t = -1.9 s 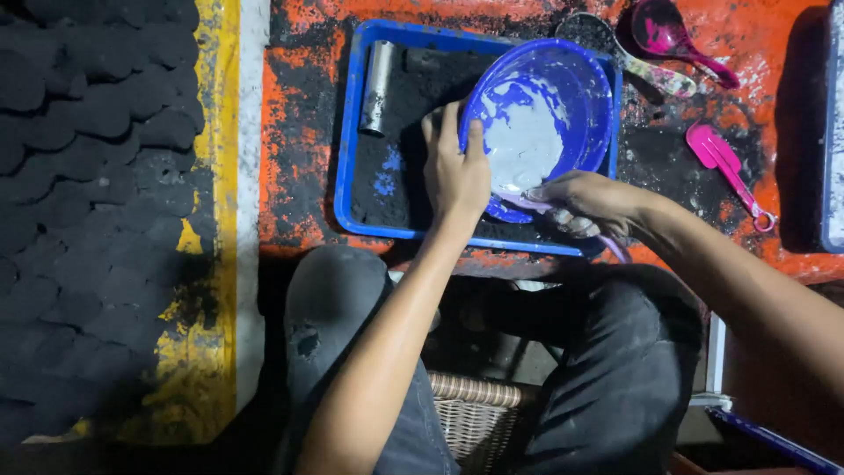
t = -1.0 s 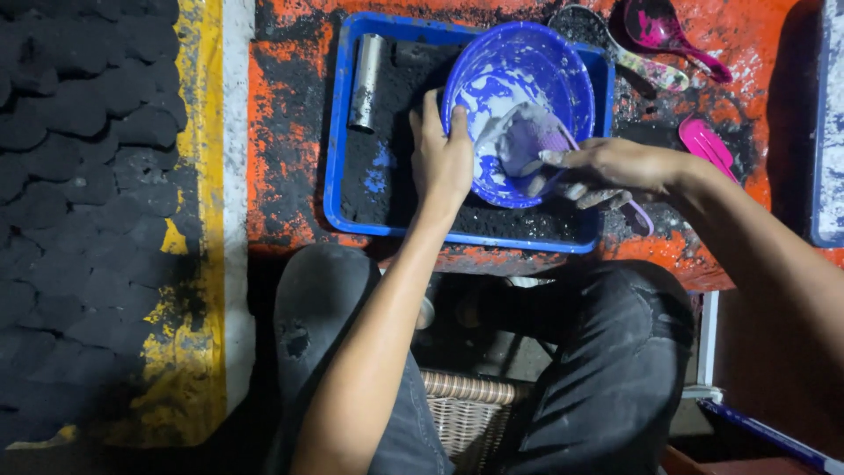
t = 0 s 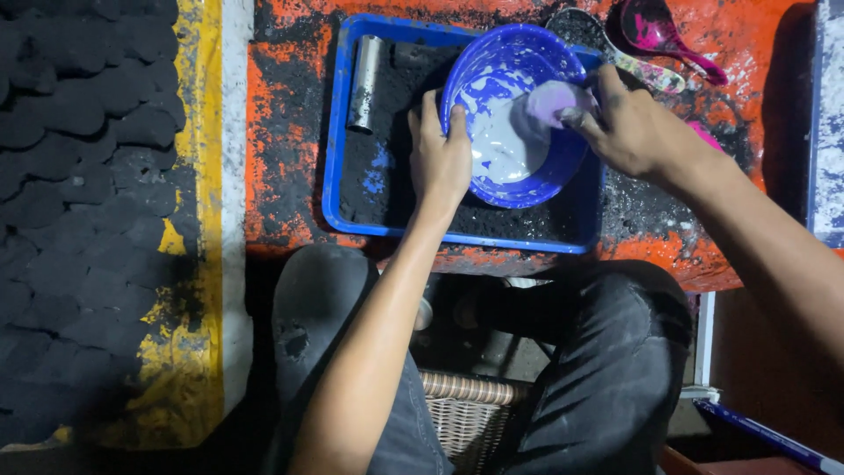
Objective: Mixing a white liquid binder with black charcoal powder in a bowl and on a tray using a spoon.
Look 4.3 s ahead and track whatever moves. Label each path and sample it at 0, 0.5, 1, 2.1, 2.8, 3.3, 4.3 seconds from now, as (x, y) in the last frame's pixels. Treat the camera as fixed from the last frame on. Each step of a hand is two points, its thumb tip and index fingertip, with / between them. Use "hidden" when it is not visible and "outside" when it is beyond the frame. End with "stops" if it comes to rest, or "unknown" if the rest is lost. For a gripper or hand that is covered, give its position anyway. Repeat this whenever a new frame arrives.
lilac plastic spoon: (570, 111) (588, 87) (577, 83) (508, 138) (552, 108) (550, 116) (505, 114)
left hand: (454, 105)/(445, 94) (455, 104)/(448, 95) (455, 104)/(449, 95) (451, 114)/(443, 96) (465, 114)/(463, 90) (464, 113)/(463, 93) (465, 109)/(462, 99)
right hand: (566, 112)/(583, 83) (580, 89)/(598, 85) (583, 87)/(593, 68) (524, 154)/(500, 133) (562, 111)/(568, 123) (532, 128)/(548, 139) (506, 127)/(520, 148)

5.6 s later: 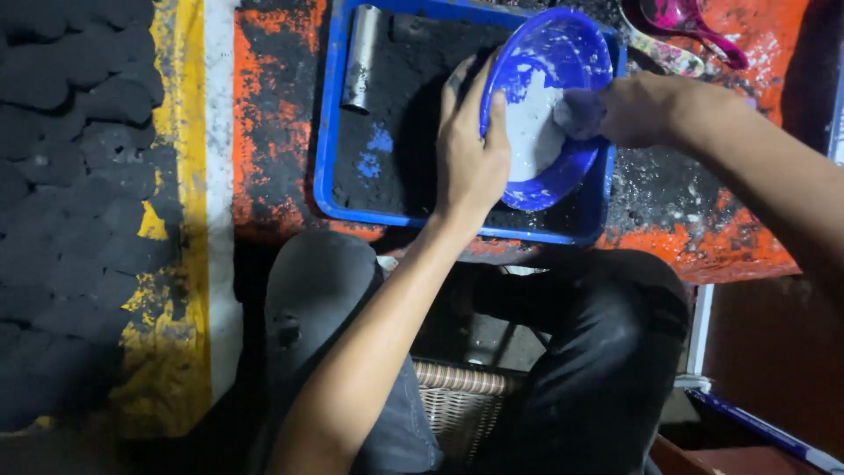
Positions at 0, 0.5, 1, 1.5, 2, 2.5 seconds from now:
blue-purple plastic mixing bowl: (546, 108) (529, 100) (518, 100) (523, 101) (546, 123) (553, 136)
lilac plastic spoon: (589, 112) (534, 188) (560, 85) (548, 61) (594, 111) (604, 140)
left hand: (497, 94)/(495, 57) (462, 93)/(456, 69) (458, 84)/(453, 61) (461, 90)/(449, 65) (481, 104)/(481, 75) (496, 122)/(476, 85)
right hand: (572, 109)/(569, 102) (513, 172)/(501, 173) (563, 101)/(555, 110) (572, 71)/(569, 45) (615, 134)/(622, 138) (607, 155)/(607, 144)

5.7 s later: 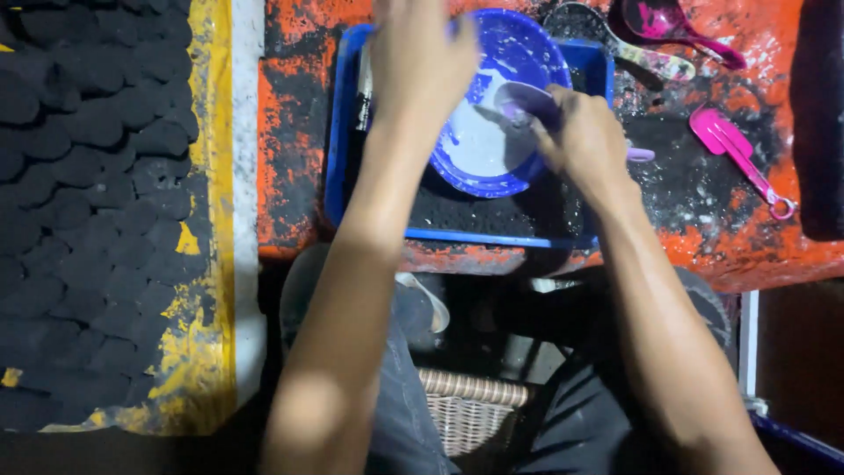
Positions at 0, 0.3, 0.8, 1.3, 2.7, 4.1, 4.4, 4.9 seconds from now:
lilac plastic spoon: (547, 115) (541, 114) (557, 99) (567, 111) (536, 149) (512, 160) (518, 182) (516, 128)
left hand: (460, 15)/outside (437, 115)/(412, 89) (444, 95)/(422, 70) (449, 92)/(430, 72) (446, 90)/(446, 64) (432, 92)/(427, 69) (431, 90)/(426, 68) (444, 97)/(440, 72)
right hand: (535, 125)/(538, 112) (526, 115)/(545, 116) (552, 99)/(551, 88) (546, 110)/(558, 119) (526, 161)/(526, 129) (481, 158)/(504, 134) (485, 188)/(510, 180) (496, 127)/(492, 143)

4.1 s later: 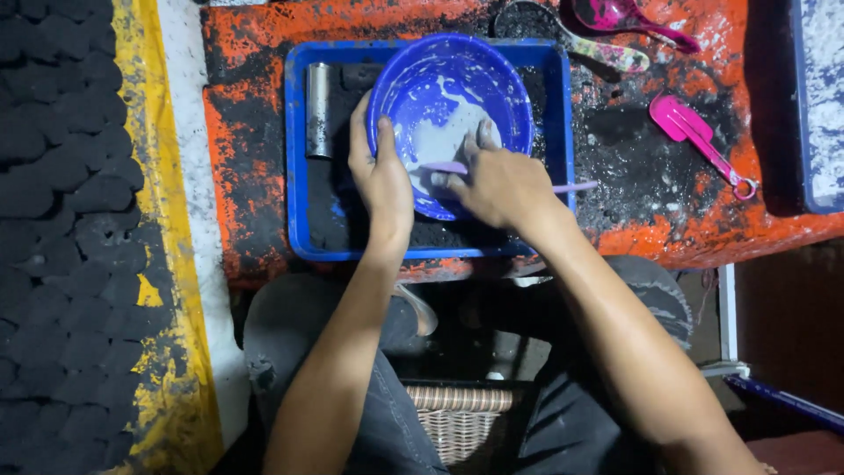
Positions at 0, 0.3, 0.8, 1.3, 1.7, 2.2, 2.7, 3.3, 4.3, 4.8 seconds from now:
blue-purple plastic mixing bowl: (450, 127) (450, 124) (464, 125) (467, 121) (465, 144) (462, 144) (474, 131) (454, 124) (458, 121) (451, 115)
lilac plastic spoon: (475, 173) (483, 197) (471, 140) (481, 81) (483, 118) stops
left hand: (381, 118)/(375, 93) (379, 117)/(373, 92) (395, 122)/(388, 94) (406, 115)/(397, 92) (404, 122)/(401, 100) (405, 119)/(402, 102) (429, 108)/(426, 91) (391, 123)/(378, 100) (386, 124)/(367, 103) (380, 125)/(358, 105)
right hand: (441, 177)/(464, 148) (447, 210)/(473, 196) (453, 144)/(452, 158) (506, 119)/(502, 65) (514, 96)/(517, 68) outside (792, 12)/(784, 19) outside (776, 212)/(787, 162) (767, 199)/(795, 202)

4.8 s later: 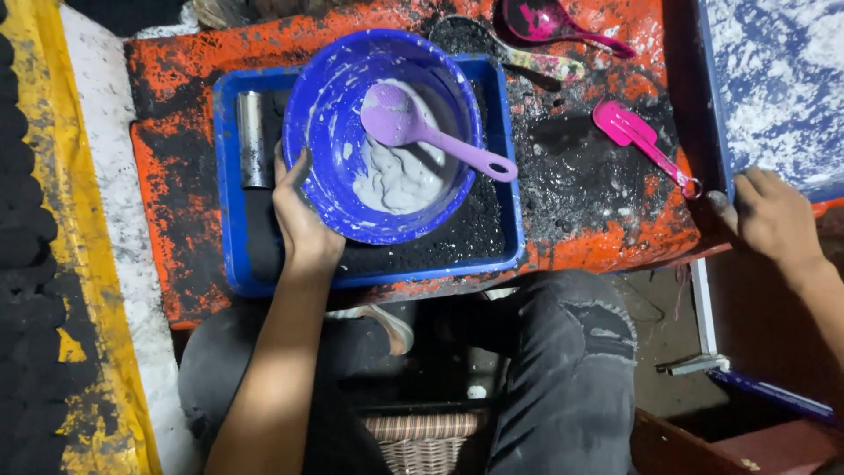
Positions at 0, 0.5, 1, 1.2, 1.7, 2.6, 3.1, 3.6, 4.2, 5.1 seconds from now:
blue-purple plastic mixing bowl: (382, 136) (387, 141) (382, 150) (378, 155) (367, 162) (397, 161) (401, 174) (401, 173) (404, 176) (411, 159)
lilac plastic spoon: (422, 129) (422, 129) (422, 129) (422, 129) (422, 129) (440, 138) (432, 138) (451, 168) (438, 189) (454, 171)
left hand: (303, 152)/(285, 131) (309, 151)/(297, 124) (309, 158)/(298, 131) (308, 156)/(299, 131) (319, 150)/(301, 130) (334, 172)/(320, 130) (339, 174)/(330, 131) (336, 169)/(326, 127) (334, 169)/(327, 124) (238, 146)/(259, 167)
right hand: (717, 196)/(744, 198) (723, 184)/(729, 193) outside (644, 53)/(652, 59) (395, 156)/(386, 141) (423, 150)/(438, 133) (431, 152)/(434, 133) (448, 190)/(449, 164) (435, 209)/(446, 184) (461, 178)/(460, 162)

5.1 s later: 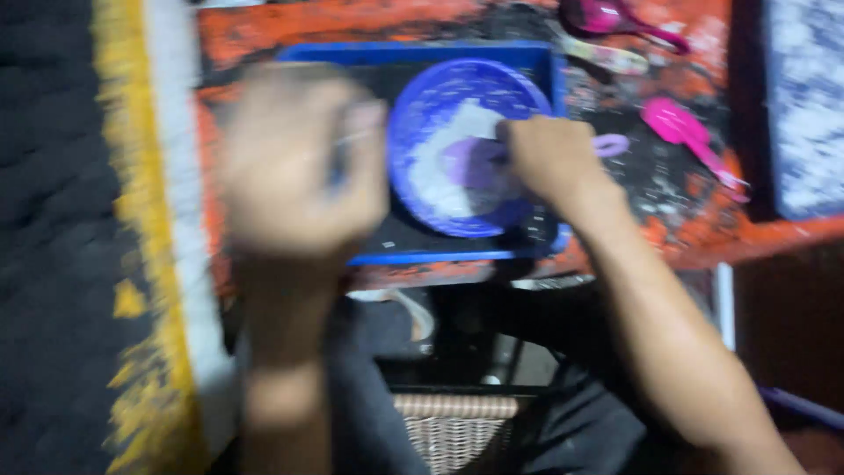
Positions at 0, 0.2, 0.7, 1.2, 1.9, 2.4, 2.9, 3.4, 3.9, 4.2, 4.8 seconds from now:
lilac plastic spoon: (498, 157) (466, 160) (498, 153) (495, 146) (523, 150) (486, 128) (545, 163) (525, 154) (500, 142) (502, 174) (505, 121)
left hand: (358, 104)/(365, 129) (543, 99)/(533, 113) (563, 94)/(553, 93) (574, 121)/(558, 105) (400, 134)/(393, 127) (396, 144)/(375, 117) (401, 147)/(381, 122) (398, 143)/(371, 120) (403, 144)/(384, 118) (397, 142)/(373, 117) (395, 139)/(384, 133)
right hand: (513, 163)/(512, 147) (485, 146)/(484, 147) (532, 149)/(516, 137) (516, 133)/(511, 128) (521, 151)/(526, 145) (499, 136)/(487, 121) (549, 168)/(554, 169) (521, 158)/(523, 152) (497, 140)/(508, 156) (504, 173)/(502, 173) (508, 128)/(512, 96)

